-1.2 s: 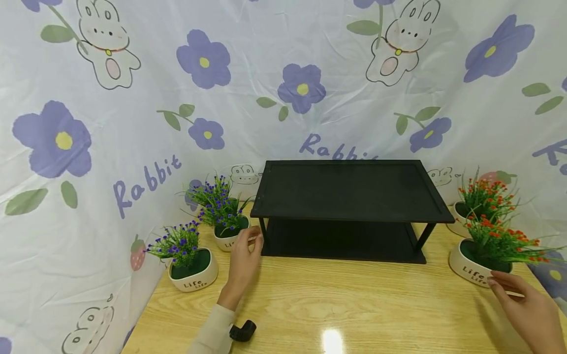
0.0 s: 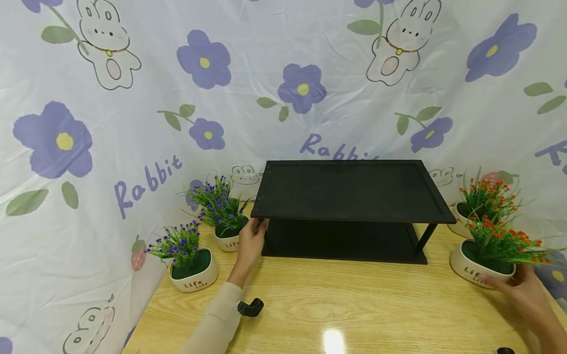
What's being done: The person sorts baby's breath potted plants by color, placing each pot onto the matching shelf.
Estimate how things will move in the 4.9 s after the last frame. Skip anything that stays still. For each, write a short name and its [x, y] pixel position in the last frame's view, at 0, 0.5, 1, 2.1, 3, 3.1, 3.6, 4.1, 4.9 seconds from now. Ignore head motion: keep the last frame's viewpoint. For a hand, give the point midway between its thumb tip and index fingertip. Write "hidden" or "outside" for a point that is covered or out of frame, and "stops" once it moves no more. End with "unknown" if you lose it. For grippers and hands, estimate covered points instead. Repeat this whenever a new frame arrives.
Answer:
orange baby's breath in white pot: [488, 254] [488, 255] [488, 254] [497, 240] [511, 203] [510, 200] [497, 179] [471, 165] [418, 146]
right hand: [479, 252] [474, 249] [472, 250] [486, 240] [505, 211] [506, 207] [487, 188] [459, 177] [410, 152]

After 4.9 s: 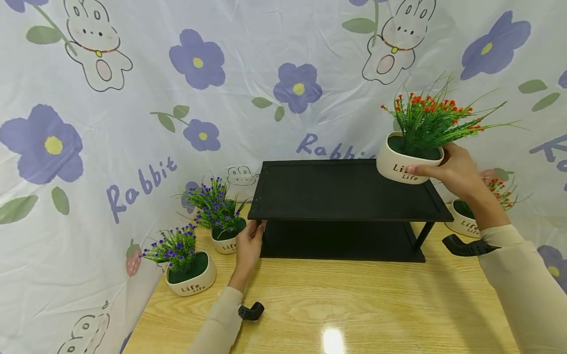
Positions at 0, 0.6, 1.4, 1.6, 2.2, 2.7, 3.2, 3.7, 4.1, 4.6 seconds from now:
orange baby's breath in white pot: [415, 145] [383, 140] [342, 143] [331, 140] [308, 144] [291, 151] [287, 162] [292, 165] stops
right hand: [407, 151] [374, 149] [335, 153] [324, 151] [302, 153] [286, 160] [283, 166] [287, 167] stops

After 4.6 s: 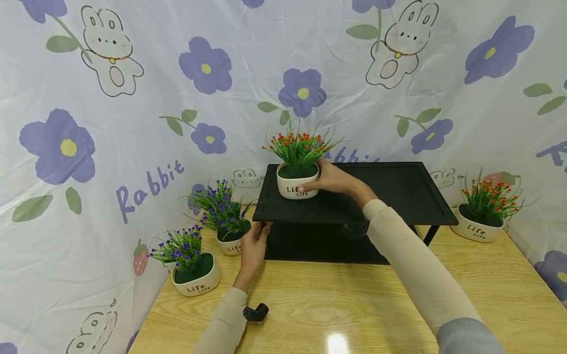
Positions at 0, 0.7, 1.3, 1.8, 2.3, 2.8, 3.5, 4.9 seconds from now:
right hand: [293, 173] [326, 170] [375, 169] [415, 176] [453, 193] [476, 208] [503, 216] [471, 212]

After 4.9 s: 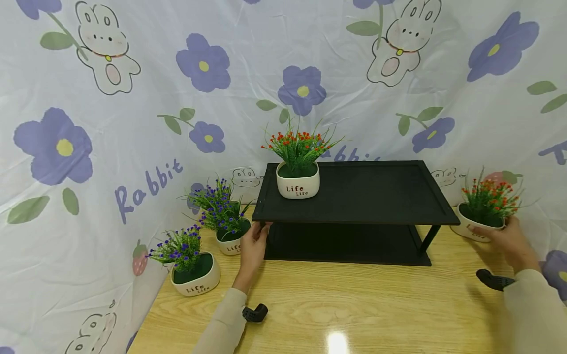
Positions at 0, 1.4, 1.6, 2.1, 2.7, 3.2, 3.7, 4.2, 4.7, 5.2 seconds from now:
orange baby's breath in white pot: [483, 212] [480, 219] [481, 219] [481, 219] [491, 205] [500, 190] [500, 180] [493, 173] [481, 164] [462, 158]
right hand: [472, 211] [475, 223] [474, 223] [475, 224] [480, 207] [493, 194] [491, 183] [485, 176] [474, 166] [454, 158]

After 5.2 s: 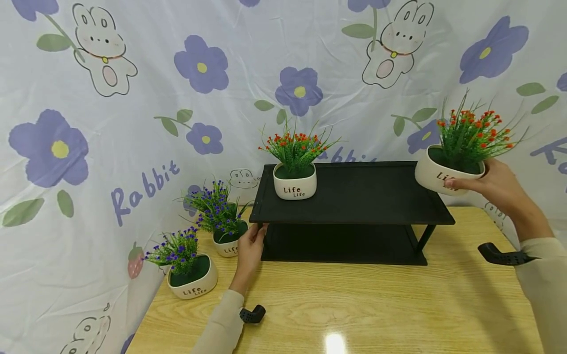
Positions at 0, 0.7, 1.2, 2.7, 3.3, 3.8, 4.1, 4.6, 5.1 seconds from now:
orange baby's breath in white pot: [456, 158] [421, 156] [397, 160] [378, 170] stops
right hand: [448, 158] [409, 161] [386, 166] [370, 169] [376, 166] [411, 166] [433, 172] [449, 191] [439, 211]

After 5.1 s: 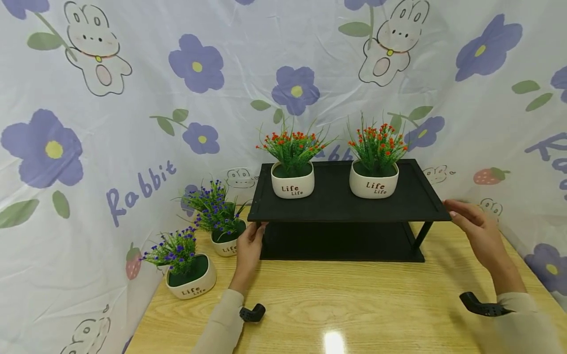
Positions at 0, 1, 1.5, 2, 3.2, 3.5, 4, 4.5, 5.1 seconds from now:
left hand: [257, 222] [257, 223] [256, 221] [252, 223] [202, 260] [178, 270] [155, 272] [169, 276] [180, 276]
right hand: [436, 208] [410, 218] stops

